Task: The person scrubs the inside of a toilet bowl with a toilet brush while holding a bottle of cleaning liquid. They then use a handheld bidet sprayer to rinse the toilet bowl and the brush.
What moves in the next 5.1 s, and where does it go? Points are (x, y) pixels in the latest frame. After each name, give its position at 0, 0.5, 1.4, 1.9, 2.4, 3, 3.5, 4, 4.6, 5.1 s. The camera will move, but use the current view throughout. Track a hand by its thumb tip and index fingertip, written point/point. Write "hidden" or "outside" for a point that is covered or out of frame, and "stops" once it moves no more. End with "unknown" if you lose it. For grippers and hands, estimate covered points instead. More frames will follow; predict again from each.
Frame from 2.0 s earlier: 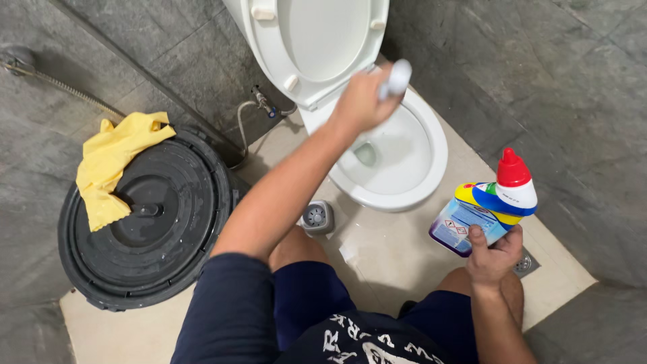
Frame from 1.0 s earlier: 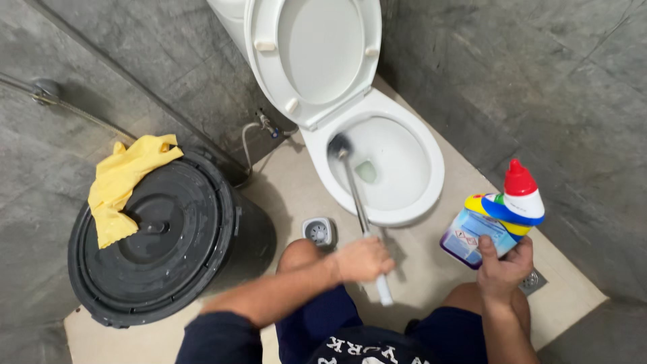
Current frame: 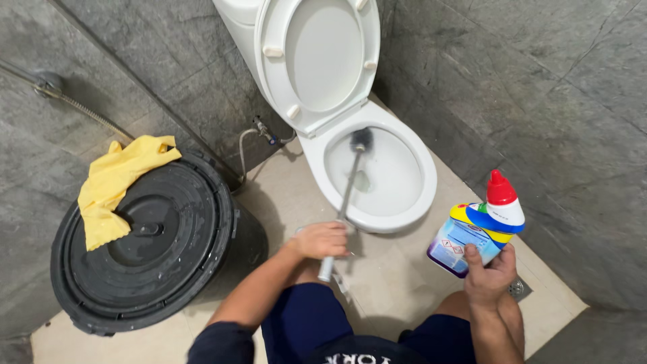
long-handled toilet brush: (346, 200) (350, 212) (374, 199) (364, 200) (369, 205) (373, 221) (396, 251) (267, 61) (306, 62) (287, 83)
toilet cleaner bottle with red cap: (478, 229) (477, 228) (479, 231) (486, 234) (478, 230) (476, 222) (575, 87) outside (510, 163) (494, 130)
left hand: (345, 255)/(341, 253) (330, 266)/(348, 244) (380, 237)/(373, 217) (366, 242)/(361, 223) (374, 241)/(372, 224) (369, 265)/(369, 252) (390, 298)/(382, 275) (203, 149)/(222, 97) (258, 130)/(262, 100) (236, 159)/(235, 132)
right hand: (470, 245)/(489, 234) (469, 243)/(486, 233) (470, 245)/(491, 233) (475, 248)/(496, 236) (467, 246)/(486, 233) (465, 241)/(486, 223) (563, 114)/(602, 77) outside (513, 195)/(529, 150) (492, 157)/(506, 109)

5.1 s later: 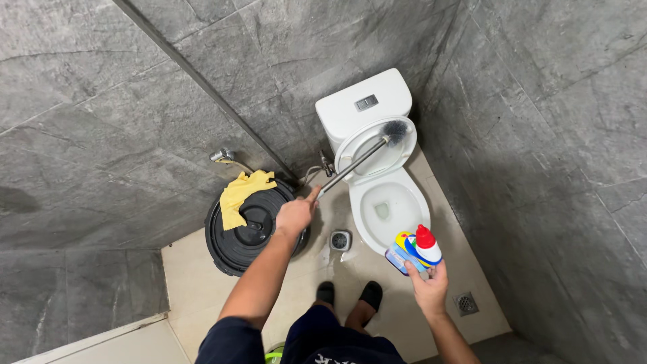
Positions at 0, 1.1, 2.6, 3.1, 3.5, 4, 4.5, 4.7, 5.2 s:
long-handled toilet brush: (347, 171) (312, 186) (308, 167) (320, 163) (295, 188) (301, 180) (289, 182) (334, 155) (323, 161)
toilet cleaner bottle with red cap: (414, 252) (333, 242) (353, 262) (350, 260) (354, 260) (362, 262) (365, 266) stops
left hand: (312, 205)/(314, 187) (291, 201)/(291, 196) (285, 213)/(279, 215) (295, 201)/(286, 206) (281, 220)/(272, 222) (278, 224)/(273, 222) (262, 213)/(255, 213) (295, 183)/(289, 183) (293, 199)/(284, 199)
right hand: (408, 262)/(423, 245) (327, 251)/(342, 237) (347, 274)/(359, 259) (344, 270)/(356, 255) (349, 272)/(363, 255) (356, 274)/(368, 259) (359, 277)/(373, 261) stops

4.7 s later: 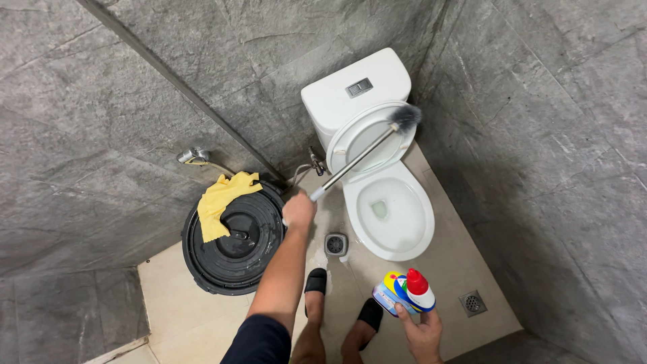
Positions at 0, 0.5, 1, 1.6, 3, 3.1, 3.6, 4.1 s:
long-handled toilet brush: (351, 165) (339, 173) (338, 173) (369, 165) (294, 193) (279, 205) (298, 174) (350, 155)
toilet cleaner bottle with red cap: (403, 293) (405, 293) (406, 291) (412, 297) (352, 278) (354, 279) (396, 282) (448, 271)
left hand: (310, 199)/(303, 199) (311, 218)/(300, 217) (311, 218)/(307, 209) (342, 205)/(337, 196) (260, 226)/(257, 216) (248, 237)/(247, 226) (263, 209)/(257, 200) (318, 185)/(310, 181)
right hand: (398, 306)/(413, 287) (400, 306)/(413, 287) (402, 305)/(416, 287) (405, 312)/(423, 295) (341, 290)/(361, 275) (343, 291)/(364, 276) (386, 295)/(404, 281) (442, 284)/(457, 267)

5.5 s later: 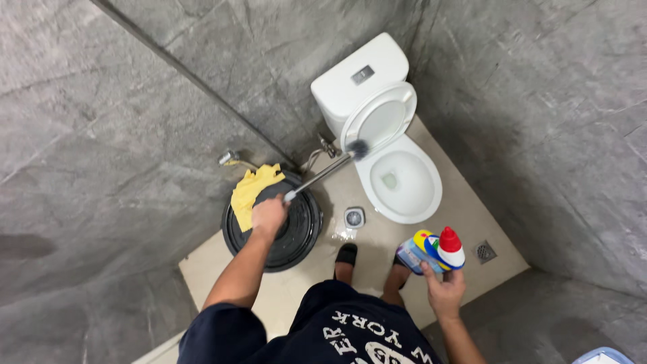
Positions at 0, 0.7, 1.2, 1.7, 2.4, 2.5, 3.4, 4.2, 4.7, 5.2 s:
long-handled toilet brush: (312, 181) (314, 183) (318, 221) (367, 270) (355, 209) (357, 233) (351, 238) (369, 234) (361, 254) (354, 275)
toilet cleaner bottle with red cap: (431, 252) (415, 257) (413, 256) (401, 312) (415, 275) (412, 264) (417, 260) (406, 261) (392, 274) (403, 263)
left hand: (288, 203)/(282, 200) (296, 197)/(287, 198) (297, 255)/(294, 249) (361, 300)/(356, 293) (344, 244)/(341, 229) (348, 260)/(346, 242) (340, 265)/(349, 259) (351, 263)/(362, 259) (355, 270)/(357, 269) (357, 308)/(353, 308)
right hand: (424, 264)/(442, 249) (407, 268)/(424, 254) (408, 269)/(421, 251) (402, 322)/(398, 304) (412, 284)/(418, 270) (410, 273)/(416, 261) (413, 263)/(418, 251) (402, 267)/(407, 255) (389, 281)/(396, 268) (399, 272)/(406, 262)

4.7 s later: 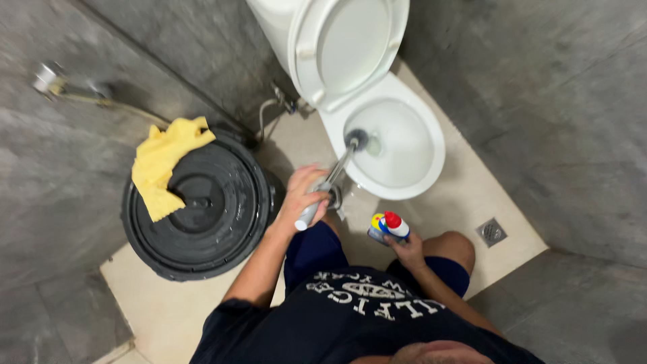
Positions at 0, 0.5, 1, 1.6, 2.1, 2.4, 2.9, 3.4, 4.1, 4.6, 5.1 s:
long-handled toilet brush: (334, 176) (330, 212) (327, 187) (339, 192) (352, 171) (377, 167) (329, 214) (302, 180) (362, 191) (370, 182) (383, 213)
toilet cleaner bottle with red cap: (388, 229) (397, 206) (408, 207) (405, 215) (411, 222) (423, 218) (428, 225) (430, 216) (422, 218) (428, 220) (433, 221)
left hand: (329, 200)/(330, 195) (337, 252)/(332, 253) (328, 242)/(325, 242) (325, 258)/(334, 254) (345, 220)/(335, 200) (357, 215)/(354, 192) (294, 242)/(305, 221) (272, 204)/(288, 186) (360, 202)/(356, 206) (377, 189)/(372, 196) (384, 237)/(379, 242)
right hand: (385, 237)/(392, 222) (393, 216)/(401, 204) (404, 215)/(413, 203) (402, 225)/(410, 213) (406, 231)/(415, 220) (416, 229)/(428, 218) (421, 232)/(433, 219) (421, 225)/(432, 213) (415, 228)/(428, 213) (419, 227)/(433, 214) (424, 228)/(440, 213)

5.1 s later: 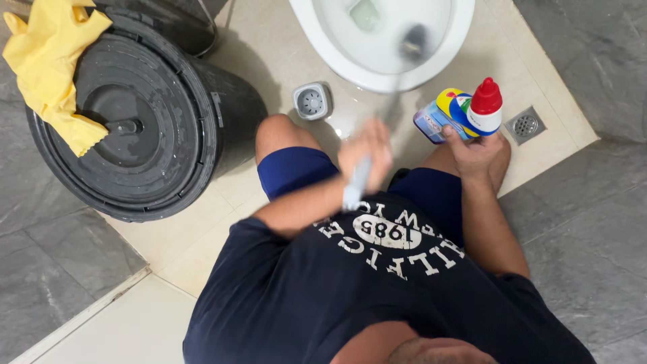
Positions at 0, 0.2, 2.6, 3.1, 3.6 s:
long-handled toilet brush: (386, 116) (376, 77) hidden outside outside
toilet cleaner bottle with red cap: (459, 113) (460, 118) (451, 121) (450, 115) (443, 106)
left hand: (388, 149)/(382, 156) (389, 114)/(383, 119) unknown
right hand: (445, 125)/(469, 101) (446, 125)/(472, 104) (440, 133)/(459, 113) (436, 131)/(455, 112) (433, 121)/(453, 105)

